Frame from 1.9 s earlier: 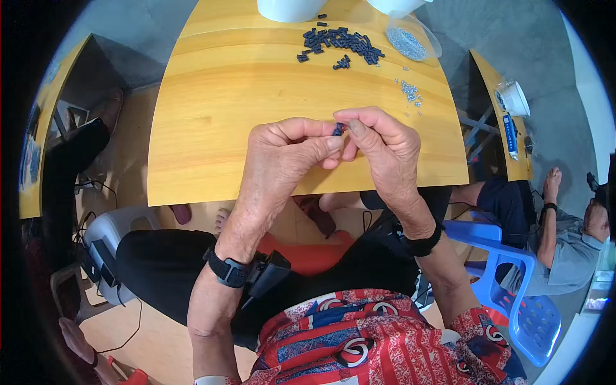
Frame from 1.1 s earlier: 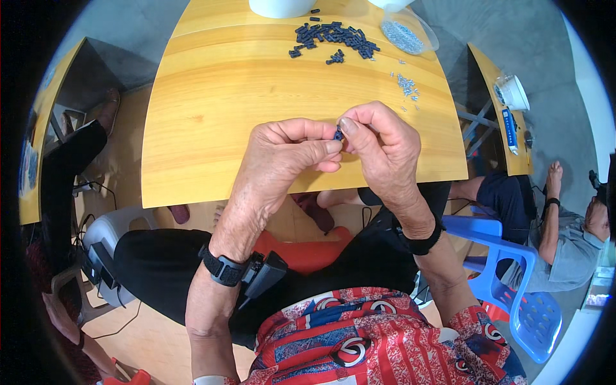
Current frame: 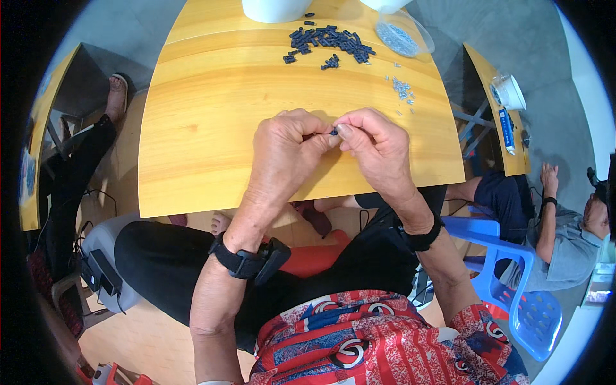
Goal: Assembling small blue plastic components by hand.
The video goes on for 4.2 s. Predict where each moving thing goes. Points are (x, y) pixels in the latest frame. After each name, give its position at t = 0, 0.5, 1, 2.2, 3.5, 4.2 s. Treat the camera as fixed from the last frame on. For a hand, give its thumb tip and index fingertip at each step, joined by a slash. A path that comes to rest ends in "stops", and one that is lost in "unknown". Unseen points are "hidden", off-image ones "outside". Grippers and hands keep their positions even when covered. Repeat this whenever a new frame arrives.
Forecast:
small dark blue plastic assembly: (334, 131) (334, 128) hidden (355, 155) hidden hidden
left hand: (331, 141)/(328, 135) (331, 138)/(330, 139) (325, 144)/(324, 143) (344, 158)/(346, 164) (328, 141)/(329, 135) (293, 119)/(296, 115)
right hand: (338, 135)/(341, 129) (338, 152)/(347, 127) (342, 153)/(352, 146) (363, 169)/(378, 170) (317, 63)/(312, 60) (312, 81)/(308, 76)

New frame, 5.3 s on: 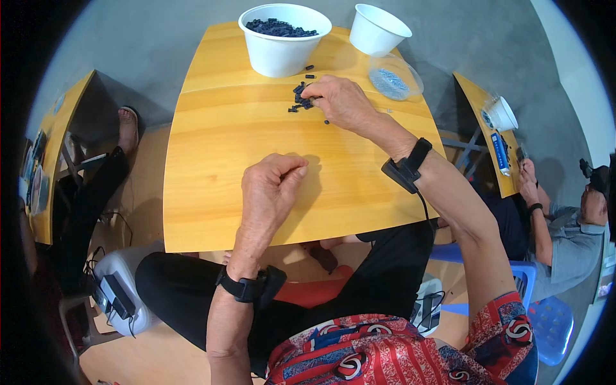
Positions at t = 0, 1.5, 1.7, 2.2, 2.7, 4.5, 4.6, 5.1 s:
small dark blue plastic sleeve: hidden hidden hidden (349, 176) (350, 174) (335, 202) (334, 196) (336, 192)
small dark blue plastic piece: (326, 122) (326, 122) (326, 122) (296, 126) (301, 123) stops
left hand: (299, 172)/(300, 165) (299, 174)/(300, 169) (297, 172)/(299, 169) (302, 168)/(303, 133) (323, 181)/(324, 166) (331, 208)/(334, 202) (330, 201)/(333, 196) (331, 196)/(334, 191)
right hand: (317, 101)/(309, 98) (359, 107)/(360, 106) (362, 107)/(363, 106) (356, 179)/(359, 175) (358, 181)/(357, 175) (359, 202)/(358, 191) (390, 179)/(389, 169) (405, 156)/(407, 154)

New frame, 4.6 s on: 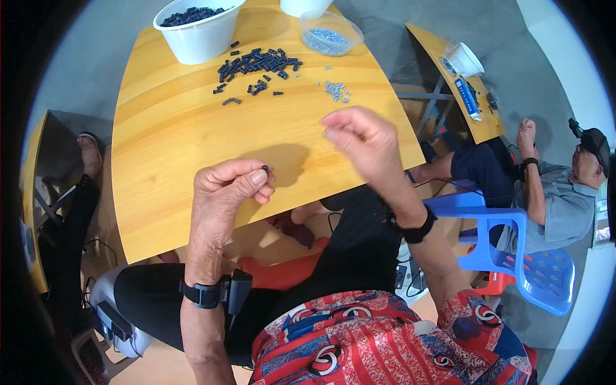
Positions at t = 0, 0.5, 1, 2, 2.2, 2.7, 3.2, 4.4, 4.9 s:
small dark blue plastic sleeve: (265, 169) (269, 165) (265, 164) (277, 167) (276, 167) (277, 168) (270, 168) (282, 173) (281, 174)
tiny metal spring: (348, 108) (350, 106) (344, 117) (268, 169) (268, 169) (269, 171) hidden hidden hidden
left hand: (260, 176)/(265, 170) (262, 171)/(266, 164) (260, 171)/(264, 163) (273, 175)/(277, 166) (273, 176)/(277, 167) (272, 175)/(278, 168) (268, 174)/(272, 165) (279, 180)/(281, 175) (277, 182)/(279, 176)
right hand: (330, 139)/(327, 127) (353, 111)/(356, 109) (350, 115)/(344, 112) (281, 163)/(280, 160) (280, 164)/(280, 159) (282, 169)/(282, 161) (279, 173)/(277, 162) (288, 170)/(285, 169) (288, 172)/(286, 170)

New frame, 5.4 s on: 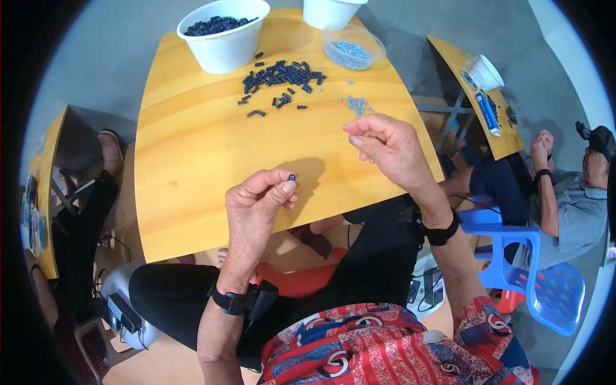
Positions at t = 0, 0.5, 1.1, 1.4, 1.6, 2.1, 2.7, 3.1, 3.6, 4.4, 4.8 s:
small dark blue plastic sleeve: (292, 177) (290, 174) (291, 174) (281, 170) (278, 165) (285, 171) (283, 170) (283, 170) (280, 170) (277, 163) (274, 162)
small dark blue plastic insert: (301, 107) (301, 107) (298, 117) (296, 124) (289, 140) (285, 160) (283, 161) (283, 163) (279, 166) (276, 159) (274, 158)
left hand: (289, 186)/(291, 179) (287, 182)/(289, 175) (288, 182)/(291, 175) (277, 178)/(281, 170) (275, 174)/(279, 166) (281, 179)/(284, 168) (281, 178)/(285, 168) (282, 179)/(284, 169) (279, 176)/(281, 167) (275, 171)/(277, 163) (272, 171)/(276, 162)
right hand: (352, 141)/(347, 133) (314, 103)/(312, 96) (300, 108)/(303, 101) (294, 119)/(284, 124) (292, 133)/(277, 137) (290, 152)/(275, 152) (286, 158)/(281, 155) (284, 160)/(281, 156) (280, 162)/(278, 157) (276, 158)/(272, 155) (277, 160)/(269, 152)

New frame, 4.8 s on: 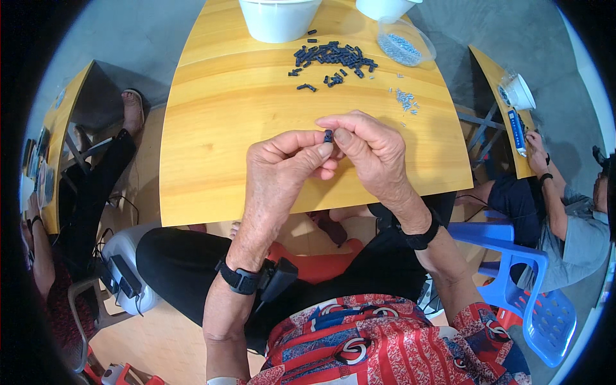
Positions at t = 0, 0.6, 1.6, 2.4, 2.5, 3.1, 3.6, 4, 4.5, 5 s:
small dark blue plastic sleeve: (327, 139) (332, 142) hidden hidden hidden hidden hidden (488, 148) hidden hidden
small dark blue plastic insert: (328, 134) (333, 138) hidden hidden hidden hidden hidden (488, 148) hidden hidden
left hand: (324, 147)/(328, 139) (327, 151)/(329, 143) (341, 158)/(352, 162) (337, 157)/(343, 164) (334, 157)/(342, 163) (349, 174)/(357, 180) (382, 175)/(383, 184) (351, 149)/(354, 149) (340, 148)/(343, 146) (299, 139)/(301, 134)
right hand: (333, 136)/(325, 127) (340, 146)/(334, 132) (351, 162)/(352, 146) (342, 172)/(358, 166) (342, 170)/(358, 164) (357, 193)/(372, 193) (392, 184)/(397, 178) (484, 154)/(488, 141) (479, 145)/(475, 132) (352, 71)/(346, 67)

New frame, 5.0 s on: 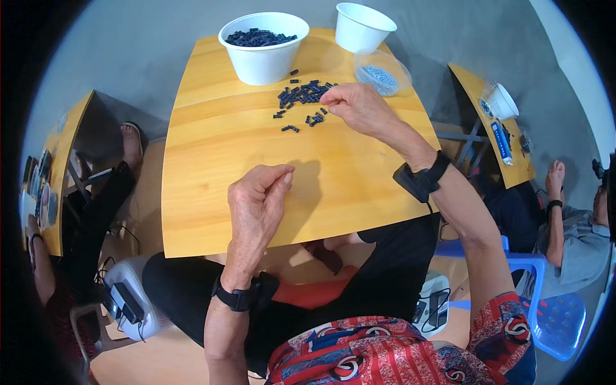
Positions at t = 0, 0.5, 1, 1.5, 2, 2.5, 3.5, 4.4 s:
small dark blue plastic piece: hidden hidden hidden hidden hidden hidden (331, 131) (328, 185)
left hand: (285, 177)/(287, 172) (275, 187)/(277, 179) (276, 186)/(277, 180) (277, 186)/(279, 181) (276, 185)/(278, 179) (278, 184)/(279, 179) (268, 162)/(268, 130) (328, 195)/(325, 171)
right hand: (331, 108)/(326, 104) (318, 94)/(308, 92) (329, 109)/(317, 107) (316, 102)/(304, 101) (332, 122)/(320, 123) (331, 129)/(326, 124) (336, 124)/(337, 123) (333, 179)/(326, 181)

